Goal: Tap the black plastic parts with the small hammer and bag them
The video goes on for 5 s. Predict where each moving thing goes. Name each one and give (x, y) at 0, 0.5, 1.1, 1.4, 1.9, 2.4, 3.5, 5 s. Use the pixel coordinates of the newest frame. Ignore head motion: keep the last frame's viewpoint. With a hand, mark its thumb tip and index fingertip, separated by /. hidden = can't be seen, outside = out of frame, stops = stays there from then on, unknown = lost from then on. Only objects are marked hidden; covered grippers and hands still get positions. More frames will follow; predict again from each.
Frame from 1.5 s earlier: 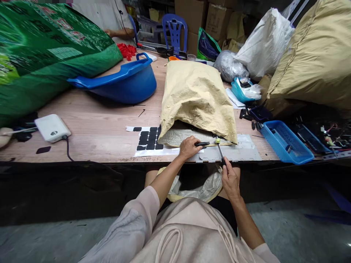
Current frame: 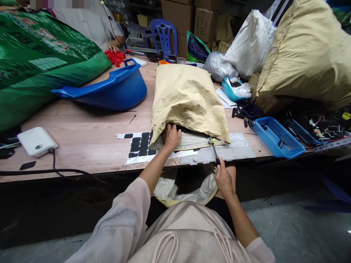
small hammer with yellow-green head: (216, 153) (215, 153) (215, 153) (214, 152) (214, 153) (215, 152) (206, 155) (217, 150)
black plastic part: hidden hidden (182, 142) (191, 138) (194, 150) (195, 144) (194, 147) (196, 180)
left hand: (180, 131)/(179, 128) (191, 135)/(190, 133) (184, 143)/(184, 142) (195, 141)/(195, 137) (194, 152)/(193, 150) (195, 147)/(195, 144) (194, 149)/(195, 146) (196, 182)/(199, 176)
right hand: (218, 166)/(218, 157) (218, 166)/(217, 157) (218, 166)/(217, 156) (218, 165)/(218, 156) (218, 166)/(217, 156) (218, 165)/(218, 156) (213, 168)/(211, 158) (220, 164)/(220, 154)

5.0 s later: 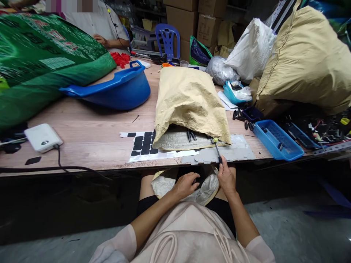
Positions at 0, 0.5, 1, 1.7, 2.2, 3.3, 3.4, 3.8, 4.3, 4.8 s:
small hammer with yellow-green head: (218, 151) (218, 152) (218, 152) (204, 156) (211, 152) (217, 152) stops
black plastic part: (189, 136) (188, 135) (195, 146) (193, 147) (196, 146) (199, 178) hidden hidden hidden hidden
black plastic part: hidden hidden hidden hidden hidden hidden hidden hidden (176, 132) (194, 145)
left hand: (197, 182)/(200, 176) (189, 138)/(187, 138) (193, 150)/(194, 147) (195, 148)/(196, 146) (195, 149)/(196, 146) (199, 180)/(200, 179) (195, 177)/(194, 175) (196, 167)/(195, 170) (178, 134)/(179, 132) (195, 148)/(195, 145)
right hand: (221, 165)/(221, 155) (221, 165)/(221, 156) (221, 165)/(221, 156) (212, 169)/(208, 158) (216, 166)/(214, 157) (220, 164)/(220, 155) stops

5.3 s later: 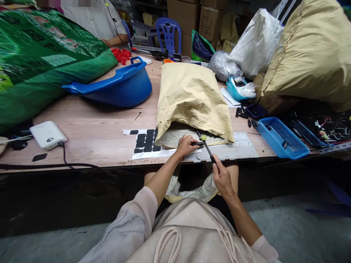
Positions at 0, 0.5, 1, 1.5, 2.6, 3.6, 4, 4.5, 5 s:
small hammer with yellow-green head: (208, 150) (209, 152) (219, 150) (219, 149) (219, 150) (210, 151) (208, 152) (216, 151) (218, 151)
black plastic part: (199, 133) (199, 133) (199, 133) (199, 133) (197, 132) (197, 144) stops
left hand: (198, 146)/(199, 143) (198, 146)/(198, 143) (196, 147)/(197, 143) (197, 147)/(198, 145) (200, 133)/(195, 132) (197, 147)/(198, 144) stops
right hand: (214, 165)/(211, 154) (215, 166)/(212, 155) (222, 162)/(222, 153) (222, 162)/(221, 153) (221, 163)/(221, 153) (216, 165)/(213, 155) (214, 167)/(211, 156) (220, 164)/(219, 155) (222, 164)/(221, 155)

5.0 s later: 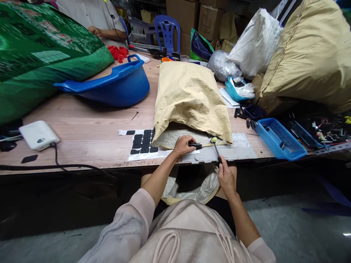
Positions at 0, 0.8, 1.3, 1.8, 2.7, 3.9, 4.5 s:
left hand: (194, 148)/(195, 144) (193, 185)/(194, 181) (200, 133)/(202, 130) (224, 129)/(225, 126) (203, 135)/(203, 135) (191, 150)/(191, 148) (196, 150)/(196, 148)

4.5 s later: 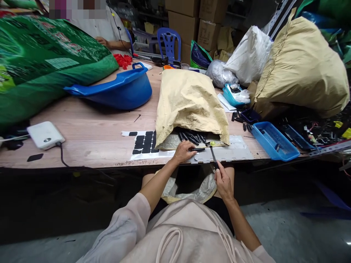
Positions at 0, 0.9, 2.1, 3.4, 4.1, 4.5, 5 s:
small hammer with yellow-green head: (214, 156) (205, 159) (210, 158) (213, 157) (213, 157) (213, 158) (207, 158)
black plastic part: (180, 137) (180, 137) (180, 137) (180, 137) (180, 140) (195, 151) (196, 151)
left hand: (195, 152)/(195, 150) (194, 154)/(194, 150) (194, 154)/(194, 151) (194, 180)/(194, 179) (182, 142)/(181, 141) (196, 153)/(197, 150) (195, 153)/(196, 151)
right hand: (217, 169)/(215, 160) (211, 174)/(209, 162) (215, 173)/(214, 163) (215, 170)/(212, 170) (215, 170)/(212, 170) (215, 171)/(213, 171) (212, 173)/(209, 167)

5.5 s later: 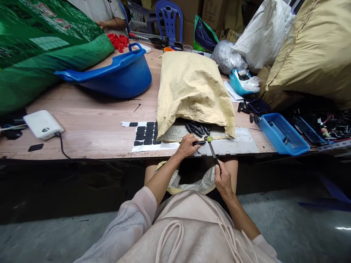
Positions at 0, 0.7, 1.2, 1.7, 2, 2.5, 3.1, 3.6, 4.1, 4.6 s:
black plastic part: (199, 142) (199, 143) (203, 156) hidden hidden hidden hidden hidden hidden hidden
black plastic part: hidden (189, 130) (189, 130) (189, 130) (188, 127) (199, 142) (200, 143) stops
left hand: (199, 145)/(200, 143) (198, 145)/(199, 144) (202, 158)/(202, 156) (200, 159)/(200, 160) (190, 128)/(187, 128) (197, 144)/(199, 141) (199, 146)/(200, 143) stops

